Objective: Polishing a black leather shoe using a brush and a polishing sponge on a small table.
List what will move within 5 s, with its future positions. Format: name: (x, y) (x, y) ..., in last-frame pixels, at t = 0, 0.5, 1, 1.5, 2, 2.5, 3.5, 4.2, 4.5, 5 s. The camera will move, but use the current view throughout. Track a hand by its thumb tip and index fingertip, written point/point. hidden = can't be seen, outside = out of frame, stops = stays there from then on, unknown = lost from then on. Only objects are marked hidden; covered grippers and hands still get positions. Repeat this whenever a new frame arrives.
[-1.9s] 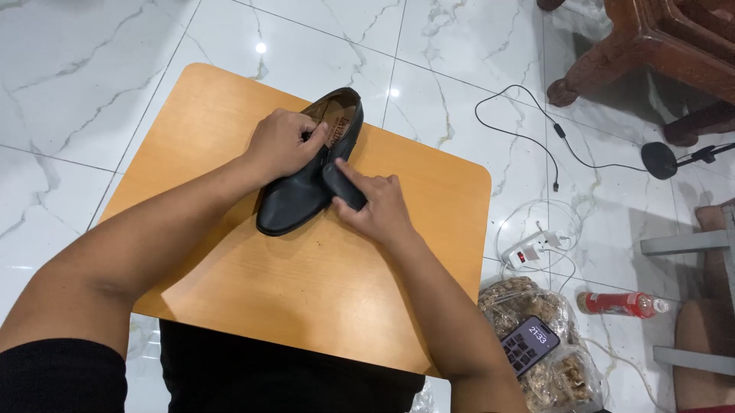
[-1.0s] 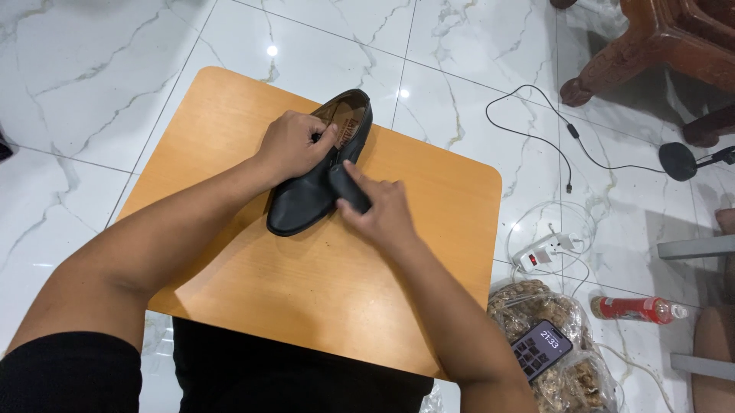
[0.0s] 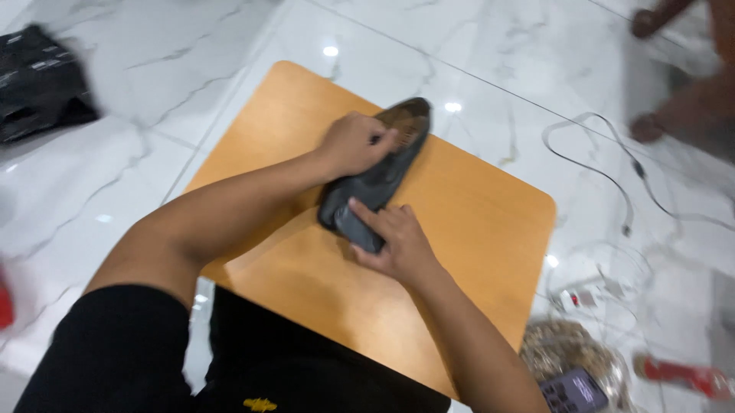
black polishing sponge: (358, 229) (369, 229) (406, 193) (395, 199) (360, 226) (368, 231) (372, 210) (361, 220) (373, 212) (393, 198)
left hand: (395, 132)/(372, 153) (388, 134)/(364, 153) (388, 134)/(359, 153) (386, 136)/(356, 154) (393, 132)/(370, 159) (396, 137)/(368, 156) (385, 136)/(361, 158) (388, 137)/(355, 156) (384, 134)/(361, 160) (391, 132)/(364, 155)
right hand: (351, 250)/(352, 204) (366, 245)/(358, 204) (399, 206)/(400, 169) (385, 214)/(396, 172) (353, 245)/(355, 200) (363, 251)/(359, 204) (366, 225)/(368, 182) (354, 237)/(356, 193) (418, 227)/(424, 186) (387, 217)/(398, 172)

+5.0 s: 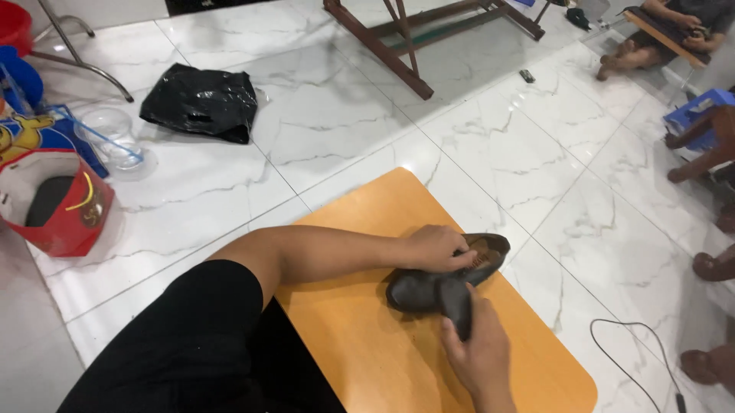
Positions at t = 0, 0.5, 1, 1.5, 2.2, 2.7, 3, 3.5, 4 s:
black polishing sponge: (456, 307) (455, 305) (433, 304) (426, 321) (426, 322) (440, 316) (419, 319) (418, 320) (438, 317)
left hand: (476, 254)/(446, 261) (473, 255)/(441, 258) (477, 253)/(458, 267) (472, 253)/(442, 257) (473, 254)/(441, 257) (472, 277)/(459, 264) (472, 282)/(459, 269) (464, 291)/(455, 272) (469, 290)/(456, 274)
right hand: (446, 321)/(467, 287) (445, 312)/(465, 285) (420, 314)/(441, 284) (417, 335)/(426, 298) (414, 335)/(426, 299) (429, 329)/(442, 294) (407, 332)/(422, 294) (409, 336)/(421, 296) (427, 333)/(437, 294)

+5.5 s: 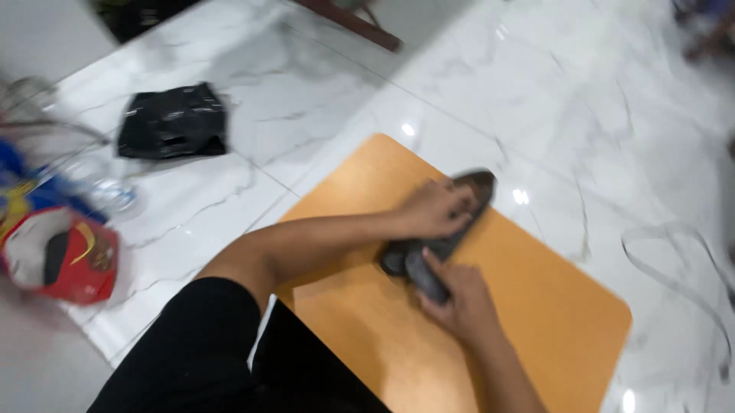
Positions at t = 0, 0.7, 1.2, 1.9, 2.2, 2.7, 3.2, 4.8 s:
black polishing sponge: (426, 276) (455, 268) (450, 271) (454, 270) (453, 270) (453, 270) (453, 270) (462, 267)
left hand: (466, 216)/(470, 207) (463, 225)/(453, 230) (470, 231)/(456, 234) (472, 229)/(452, 231) (473, 227)/(451, 231) (472, 227)/(452, 231) (471, 227)/(454, 231) (460, 237)/(465, 222)
right hand: (420, 294)/(426, 251) (447, 280)/(453, 245) (440, 286)/(449, 250) (440, 284)/(452, 246) (441, 285)/(452, 247) (441, 284)/(453, 248) (441, 285)/(452, 248) (449, 280)/(459, 238)

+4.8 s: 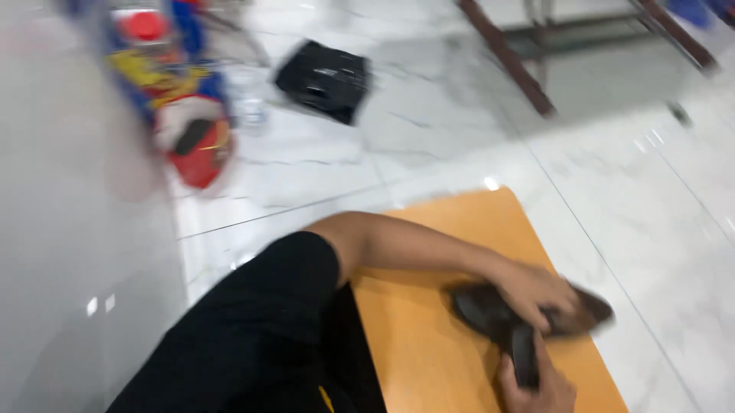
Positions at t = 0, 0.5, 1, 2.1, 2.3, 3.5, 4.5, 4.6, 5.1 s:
black polishing sponge: (525, 357) (504, 350) (484, 344) (509, 355) (516, 353) (510, 354) (503, 356) (464, 347) (486, 344)
left hand: (544, 330)/(555, 319) (541, 317)/(561, 308) (541, 329)/(559, 320) (641, 280)/(622, 273) (604, 283)/(606, 296) (576, 295)/(609, 311) (585, 298)/(614, 314) (584, 298)/(614, 314) (582, 295)/(607, 301)

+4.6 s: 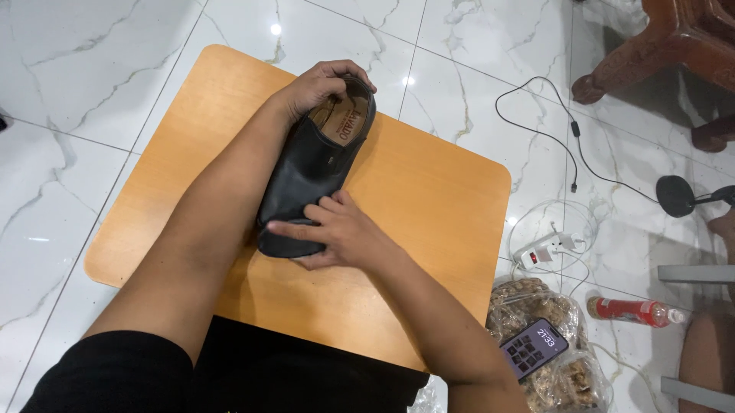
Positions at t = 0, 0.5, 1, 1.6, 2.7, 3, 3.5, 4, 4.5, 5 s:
black polishing sponge: (291, 240) (314, 210) (363, 170) (292, 229) (344, 192) (298, 225) (322, 207) (338, 196) (349, 187) (359, 183)
left hand: (340, 95)/(368, 87) (347, 89)/(364, 76) (334, 93)/(364, 82) (335, 93)/(363, 82) (337, 89)/(363, 81) (335, 94)/(368, 83) (345, 68)/(367, 84) (349, 73)/(367, 88) stops
right hand: (301, 249)/(283, 218) (319, 232)/(302, 194) (348, 193)/(347, 152) (302, 238)/(279, 210) (339, 207)/(323, 177) (306, 237)/(280, 212) (323, 222)/(302, 191) (332, 210)/(316, 181) (335, 207)/(328, 172) (347, 199)/(345, 162)

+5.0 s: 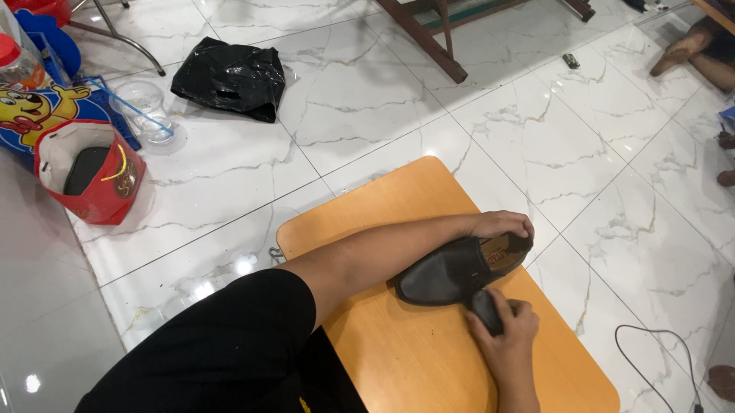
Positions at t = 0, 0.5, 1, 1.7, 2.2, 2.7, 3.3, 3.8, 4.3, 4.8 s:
black polishing sponge: (487, 312) (500, 309) (501, 309) (502, 309) (508, 308) (447, 299) (450, 299) (478, 297) (477, 309) (478, 304)
left hand: (526, 232)/(532, 240) (515, 221)/(508, 233) stops
right hand: (467, 316)/(486, 289) (485, 312)/(516, 293) (485, 313)/(514, 292) (485, 313)/(514, 292) (488, 311)/(521, 290) (433, 312)/(457, 278) (436, 313)/(448, 286) (451, 308)/(469, 278) (457, 321)/(471, 289) (469, 319)/(466, 294)

